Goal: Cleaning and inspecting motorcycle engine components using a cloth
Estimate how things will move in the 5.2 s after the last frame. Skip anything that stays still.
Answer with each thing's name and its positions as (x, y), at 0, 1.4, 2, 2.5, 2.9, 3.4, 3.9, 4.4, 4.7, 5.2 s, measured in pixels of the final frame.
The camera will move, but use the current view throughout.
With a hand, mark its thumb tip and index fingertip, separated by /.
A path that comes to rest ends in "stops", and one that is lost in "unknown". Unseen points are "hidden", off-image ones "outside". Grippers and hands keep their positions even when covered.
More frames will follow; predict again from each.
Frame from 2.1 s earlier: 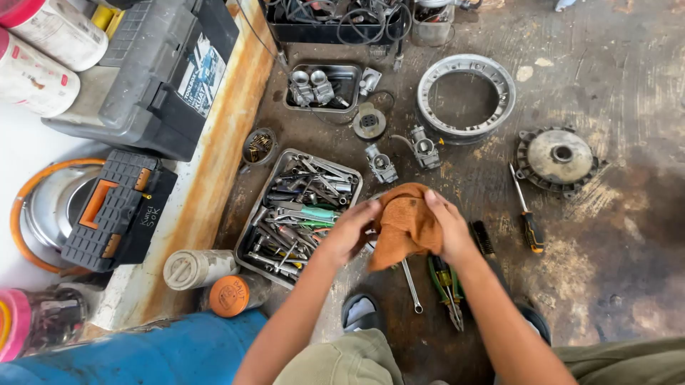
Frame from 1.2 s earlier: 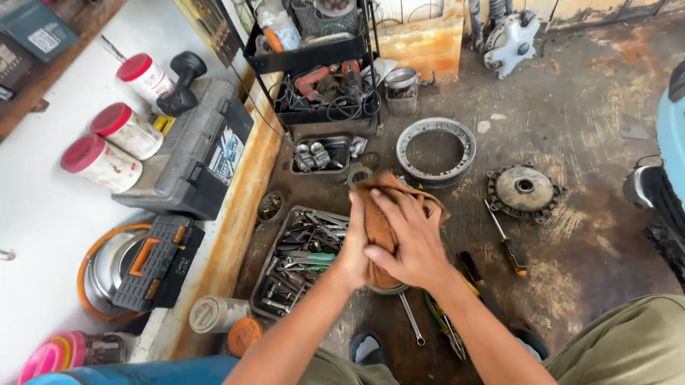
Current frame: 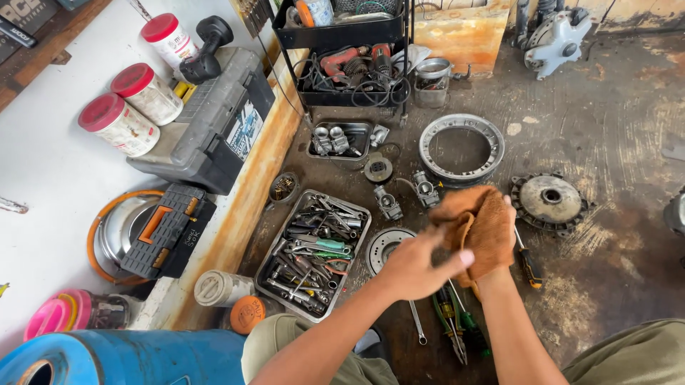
orange cloth rag: (478, 230) (479, 223) (406, 259) (389, 247) (410, 259) (430, 267) (445, 264) (494, 226) (433, 243) (458, 253)
left hand: (475, 249)/(450, 230) (334, 179)/(411, 175) (374, 202)/(412, 203) (353, 191)/(402, 197) (383, 210)/(412, 218) (410, 218)/(437, 251) (446, 231)/(450, 247) (357, 190)/(442, 209) (389, 209)/(457, 219) (371, 207)/(453, 226)
right hand: (512, 203)/(484, 201) (528, 222)/(488, 200) (411, 259)/(404, 250) (368, 294)/(383, 218) (404, 266)/(393, 236) (429, 234)/(411, 242) (446, 222)/(444, 233) (546, 196)/(513, 176) (436, 227)/(441, 197) (479, 201)/(451, 207)

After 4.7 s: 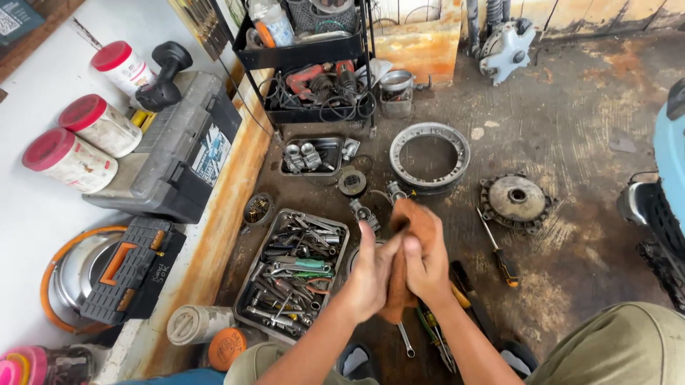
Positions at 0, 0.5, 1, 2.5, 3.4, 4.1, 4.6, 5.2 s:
orange cloth rag: (407, 255) (430, 263) (437, 260) (440, 239) (417, 278) (438, 248) (419, 262) (428, 268)
left hand: (359, 225)/(428, 228) (342, 225)/(424, 236) (344, 222)/(415, 217) (335, 214)/(402, 200) (388, 281)/(405, 238) (403, 273)/(424, 230) (397, 289)/(396, 285) (417, 297)/(408, 283)
right hand: (407, 239)/(410, 208) (446, 210)/(420, 217) (452, 225)/(424, 199) (480, 200)/(465, 192) (416, 230)/(401, 232) (463, 201)/(444, 205) (414, 228)/(403, 223) (425, 224)/(411, 222)

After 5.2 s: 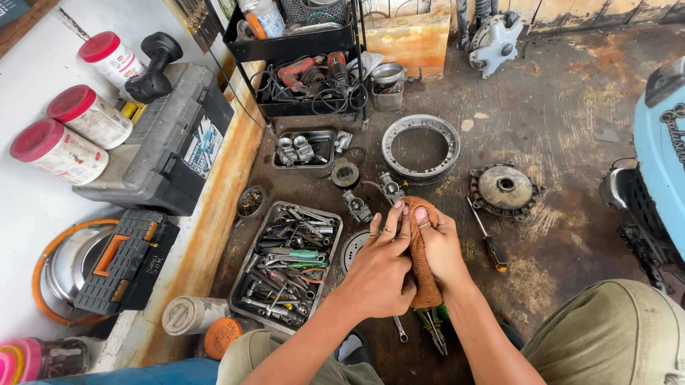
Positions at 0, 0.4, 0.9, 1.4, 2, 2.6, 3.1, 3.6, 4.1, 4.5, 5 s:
orange cloth rag: (422, 255) (417, 251) (413, 250) (415, 252) (419, 249) (414, 251) (414, 257) (412, 257) (414, 252) (415, 255) (422, 226)
left hand: (411, 280)/(402, 268) (403, 274)/(401, 261) (402, 277)/(397, 263) (404, 275)/(398, 268) (409, 281)/(403, 264) (405, 281)/(394, 269) (403, 281)/(394, 272) (402, 276)/(393, 269) (405, 278)/(401, 246) (383, 227)/(410, 211) (318, 195)/(380, 175)
right hand: (419, 212)/(405, 210) (422, 205)/(405, 220) (414, 212)/(404, 223) (418, 207)/(404, 223) (402, 228)/(398, 210) (404, 218)/(400, 214) (406, 217)/(399, 218) (409, 212)/(396, 231) (413, 213)/(403, 203) (432, 195)/(413, 211) (453, 196)/(451, 177)

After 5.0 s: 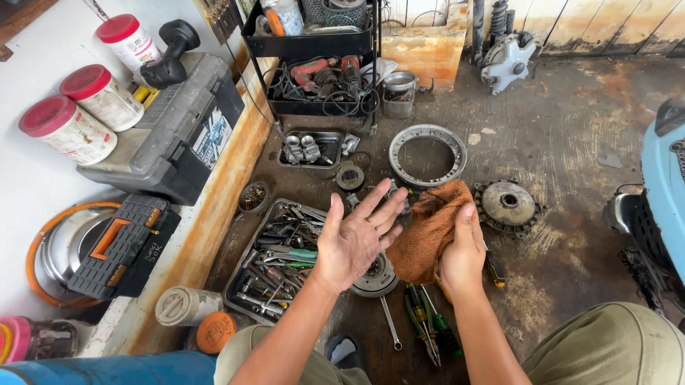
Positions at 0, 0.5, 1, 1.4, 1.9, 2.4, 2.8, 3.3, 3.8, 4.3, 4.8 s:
orange cloth rag: (428, 233) (413, 243) (373, 282) (387, 314) (402, 251) (414, 246) (396, 266) (399, 268) (423, 240) (417, 243) (412, 259)
left hand: (329, 195)/(391, 179) (321, 190)/(381, 179) (369, 240)/(357, 172) (418, 265)/(412, 192) (302, 197)/(371, 161) (306, 198)/(372, 162) (386, 263)/(379, 180) (348, 222)/(376, 173) (347, 217)/(369, 169) (423, 289)/(402, 209) (395, 253)/(378, 188)
right hand: (463, 205)/(460, 186) (430, 216)/(439, 198) (371, 248)/(365, 224) (393, 237)/(386, 237) (439, 217)/(415, 200) (445, 216)/(433, 196) (400, 225)/(398, 208) (417, 220)/(403, 231) (449, 238)/(437, 203) (413, 221)/(411, 218) (424, 226)/(420, 214)

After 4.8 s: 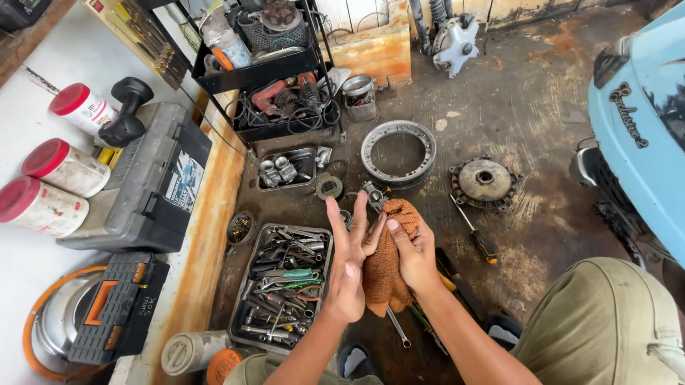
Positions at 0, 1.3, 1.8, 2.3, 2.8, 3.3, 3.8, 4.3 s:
orange cloth rag: (387, 260) (389, 256) (395, 260) (426, 229) (378, 238) (388, 251) (394, 253) (438, 214)
left hand: (353, 262)/(332, 201) (355, 252)/(349, 202) (348, 247)/(370, 198) (294, 227)/(366, 197) (346, 238)/(367, 209) (369, 245)/(391, 235) (351, 225)/(388, 200) (351, 216)/(347, 205)
right hand: (392, 226)/(387, 214) (383, 229)/(380, 211) (399, 212)/(385, 221) (456, 191)/(437, 181) (366, 235)/(371, 201) (375, 229)/(371, 216) (400, 221)/(394, 222) (446, 177)/(447, 167)

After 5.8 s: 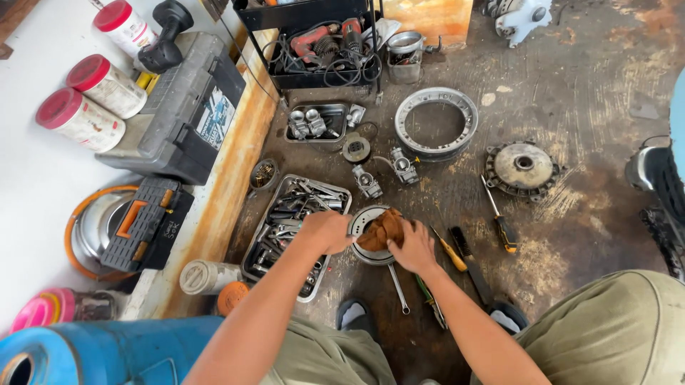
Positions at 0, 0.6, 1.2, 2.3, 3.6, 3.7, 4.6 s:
silver carburetor: (355, 114) (355, 114) (355, 114) (375, 136) (285, 205) (265, 212) (258, 256)
left hand: (354, 237)/(348, 218) (355, 232)/(351, 215) (353, 144)/(352, 137) (369, 139)/(366, 134) (282, 205)/(284, 207) (260, 214)/(270, 217) (260, 240)/(270, 255)
right hand: (388, 242)/(401, 222) (402, 205)/(407, 195) (383, 145)/(388, 139) (376, 153)/(390, 123) (298, 199)/(296, 191) (310, 177)/(307, 174) (335, 211)/(333, 202)

